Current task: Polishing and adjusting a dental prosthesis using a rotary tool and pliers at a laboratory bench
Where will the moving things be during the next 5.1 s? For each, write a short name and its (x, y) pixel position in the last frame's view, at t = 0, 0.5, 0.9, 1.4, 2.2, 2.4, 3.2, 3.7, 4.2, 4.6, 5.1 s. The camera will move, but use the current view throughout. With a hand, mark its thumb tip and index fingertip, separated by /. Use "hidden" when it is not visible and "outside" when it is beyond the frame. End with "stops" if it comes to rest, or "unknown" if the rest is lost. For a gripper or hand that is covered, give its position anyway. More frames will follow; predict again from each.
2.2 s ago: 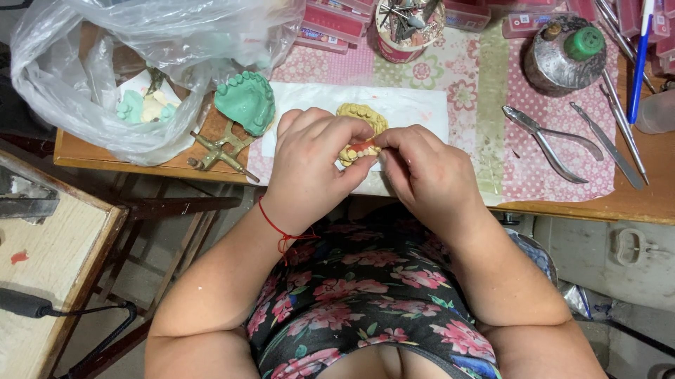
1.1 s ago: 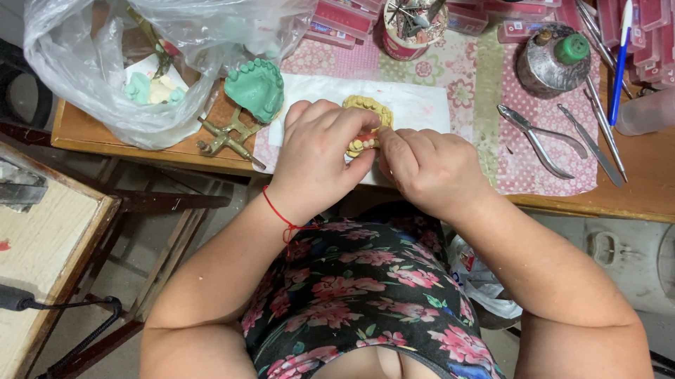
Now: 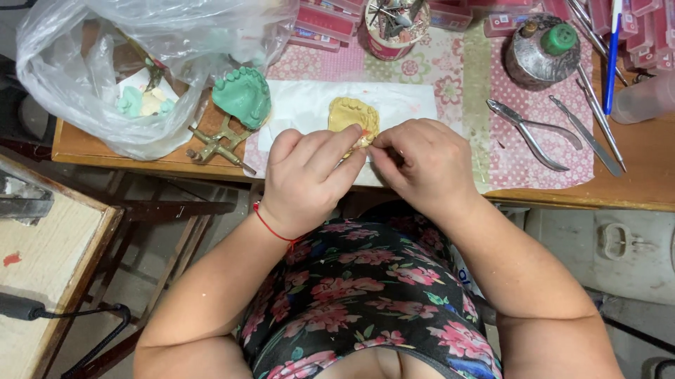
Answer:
yellow dental model with prosthetic teeth: (352, 124) (352, 122) (351, 119) (351, 118) (352, 125) (350, 105) stops
pink plastic case of artificial teeth: hidden hidden hidden hidden hidden hidden hidden hidden outside (490, 159) (484, 158)
left hand: (363, 153)/(363, 154) (362, 152)/(363, 150) (360, 149)/(363, 147) (360, 149)/(357, 152) (354, 169)/(366, 65) (359, 163)/(376, 51) (207, 283)/(193, 266) (186, 249)/(187, 227) (350, 230)/(356, 211) (470, 167)/(473, 142) (471, 170)/(471, 145)
right hand: (375, 144)/(381, 144) (378, 144)/(380, 149) (376, 143)/(378, 146) (375, 139)/(379, 146) (432, 118)/(419, 108) (441, 133)/(433, 123) (301, 311)/(254, 295) outside outside (494, 169)/(505, 166) (508, 153)/(504, 148)

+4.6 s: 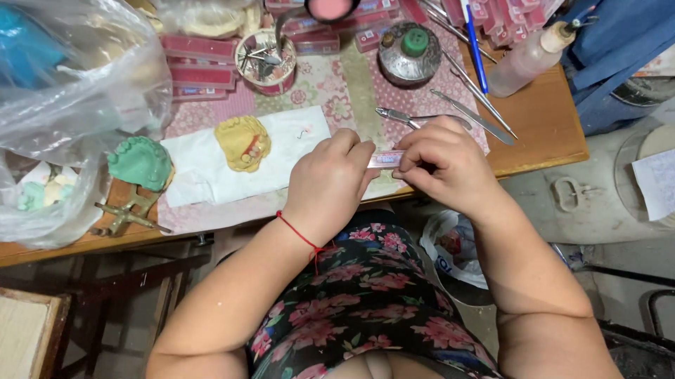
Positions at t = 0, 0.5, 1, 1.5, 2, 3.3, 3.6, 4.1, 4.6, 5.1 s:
pink plastic case of artificial teeth: (387, 160) (381, 160) (379, 156) (377, 155) (367, 157) (366, 157) (380, 158) (358, 176) (376, 194) (388, 203)
left hand: (373, 171)/(368, 148) (376, 173)/(367, 151) (375, 171)/(373, 141) (378, 172)/(369, 134) (373, 172)/(367, 137) (374, 172)/(365, 131) (371, 183)/(362, 167) (352, 197)/(345, 181) (373, 199)/(362, 177) (391, 214)/(384, 195)
right hand: (394, 168)/(401, 163) (399, 151)/(395, 147) (397, 145)/(399, 140) (394, 134)/(394, 130) (381, 150)/(381, 150) (387, 165)/(390, 154) (413, 128)/(411, 121) (388, 144)/(382, 131) (394, 205)/(394, 180) (414, 200)/(409, 191)

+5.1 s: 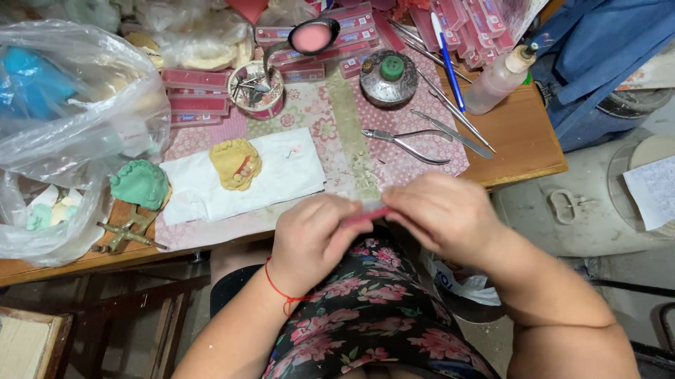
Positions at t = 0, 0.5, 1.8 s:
left hand: (371, 224)/(363, 206) (334, 230)/(324, 223) outside
right hand: (389, 210)/(385, 201) (383, 41)/(390, 35) outside

